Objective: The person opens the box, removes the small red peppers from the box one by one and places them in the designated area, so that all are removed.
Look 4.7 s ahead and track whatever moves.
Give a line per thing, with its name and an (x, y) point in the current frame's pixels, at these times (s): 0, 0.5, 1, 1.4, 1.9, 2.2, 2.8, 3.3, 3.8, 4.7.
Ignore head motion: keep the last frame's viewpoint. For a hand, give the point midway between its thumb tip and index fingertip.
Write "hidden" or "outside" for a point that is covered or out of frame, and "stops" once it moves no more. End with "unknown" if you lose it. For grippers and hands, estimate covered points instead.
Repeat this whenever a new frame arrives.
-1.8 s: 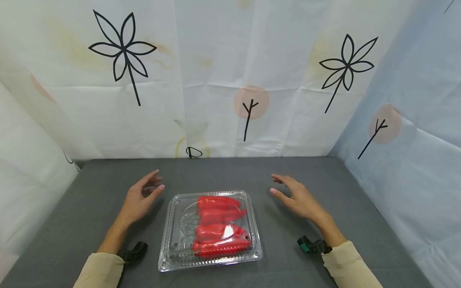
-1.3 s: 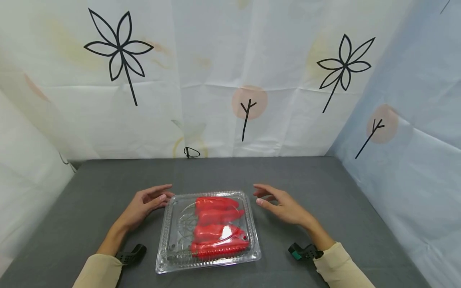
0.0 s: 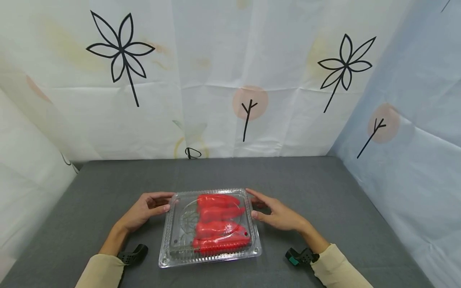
clear plastic clamshell box: (210, 226) (211, 223) (211, 223) (211, 223) (210, 222) (210, 222) (209, 220) (207, 217) (206, 215) (205, 213)
small red pepper: (221, 213) (221, 210) (221, 210) (221, 210) (220, 209) (221, 209) (219, 207) (217, 205) (216, 203) (214, 199)
small red pepper: (220, 230) (220, 226) (220, 225) (220, 225) (220, 224) (220, 224) (219, 223) (217, 219) (216, 217) (215, 213)
right hand: (248, 203) (248, 201) (248, 201) (248, 201) (248, 200) (248, 200) (248, 200) (248, 212) (245, 221) (243, 218)

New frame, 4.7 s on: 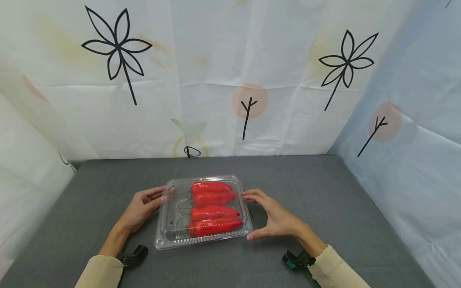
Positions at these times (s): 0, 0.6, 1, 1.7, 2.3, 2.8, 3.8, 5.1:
right hand: (242, 218) (243, 217) (243, 216) (243, 218) (243, 219) (243, 227) (242, 230) (244, 219)

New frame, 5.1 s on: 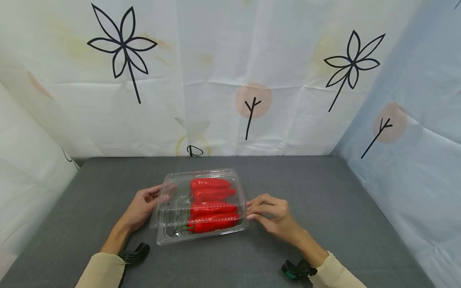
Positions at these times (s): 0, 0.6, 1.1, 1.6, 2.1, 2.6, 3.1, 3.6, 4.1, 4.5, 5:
clear plastic clamshell box: (203, 209) (209, 214) (212, 219) (212, 222) (212, 225) stops
small red pepper: (213, 194) (218, 201) (222, 207) (222, 210) (223, 214) stops
small red pepper: (213, 209) (219, 216) (222, 223) (222, 226) (223, 229) stops
left hand: (168, 193) (174, 199) (176, 202) (177, 204) stops
right hand: (247, 219) (257, 199) (256, 169) (252, 165) (250, 166) (250, 169) (248, 173) (247, 176) (250, 173) (238, 185) (238, 199)

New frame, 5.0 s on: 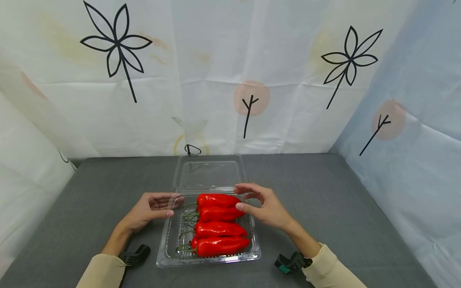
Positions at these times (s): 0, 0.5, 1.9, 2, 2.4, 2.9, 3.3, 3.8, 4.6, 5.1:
small red pepper: (220, 214) (220, 214) (220, 214) (219, 213) (219, 213) (220, 214) (220, 213) (223, 207) (237, 189) (255, 178)
right hand: (236, 198) (229, 206) (218, 216) (218, 216) (218, 217) (218, 217) (219, 214) (223, 209) (240, 192) (257, 179)

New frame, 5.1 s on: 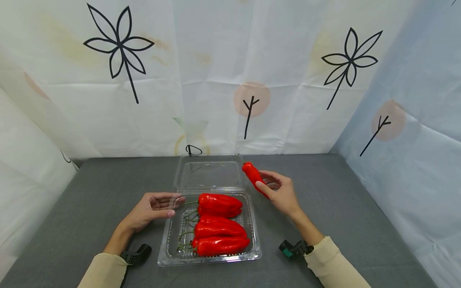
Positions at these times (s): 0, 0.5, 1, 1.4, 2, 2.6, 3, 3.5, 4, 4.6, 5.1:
small red pepper: (256, 178) (264, 181) (268, 182) (268, 182) (266, 183) stops
right hand: (258, 179) (266, 179) (269, 181) (271, 180) (268, 181) (265, 182) (266, 181) (268, 178) (253, 185) (231, 209) (221, 226)

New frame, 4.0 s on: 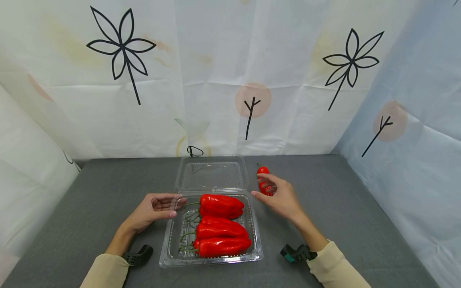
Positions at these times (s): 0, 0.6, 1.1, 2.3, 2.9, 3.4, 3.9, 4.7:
right hand: (254, 185) (232, 210) (222, 226) (218, 235) (217, 238) (217, 237) (219, 235) (223, 230)

